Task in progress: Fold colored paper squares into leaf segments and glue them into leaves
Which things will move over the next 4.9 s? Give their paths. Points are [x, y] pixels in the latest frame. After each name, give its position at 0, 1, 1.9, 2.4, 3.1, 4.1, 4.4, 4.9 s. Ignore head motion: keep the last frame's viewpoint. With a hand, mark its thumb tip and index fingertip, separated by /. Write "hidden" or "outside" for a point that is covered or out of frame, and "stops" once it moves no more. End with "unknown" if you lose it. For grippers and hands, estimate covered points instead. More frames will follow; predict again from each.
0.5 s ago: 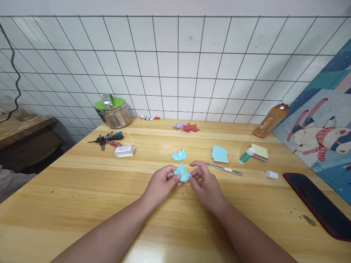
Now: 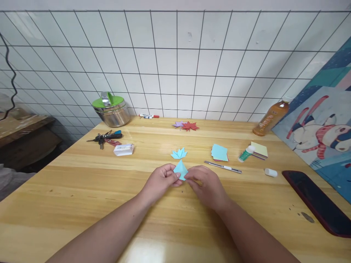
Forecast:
left hand: [184, 173]/[181, 173] [185, 178]/[184, 175] [187, 178]/[185, 176] [188, 184]/[187, 181] [188, 183]/[186, 180] [186, 179]/[185, 172] [186, 180]/[183, 169] [186, 181]/[183, 186]
right hand: [189, 179]/[184, 178] [189, 178]/[187, 178] [187, 176]/[186, 176] [187, 178]/[185, 178] [185, 181]/[185, 178] [187, 176]/[185, 173] [186, 175]/[187, 178] [188, 172]/[188, 176]

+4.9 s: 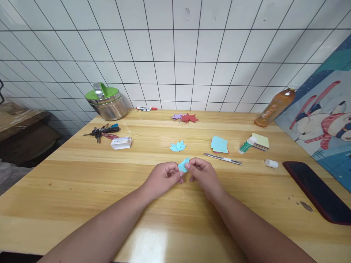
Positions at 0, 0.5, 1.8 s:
right hand: [186, 165]/[187, 169] [184, 165]/[184, 164] [187, 170]/[183, 160]

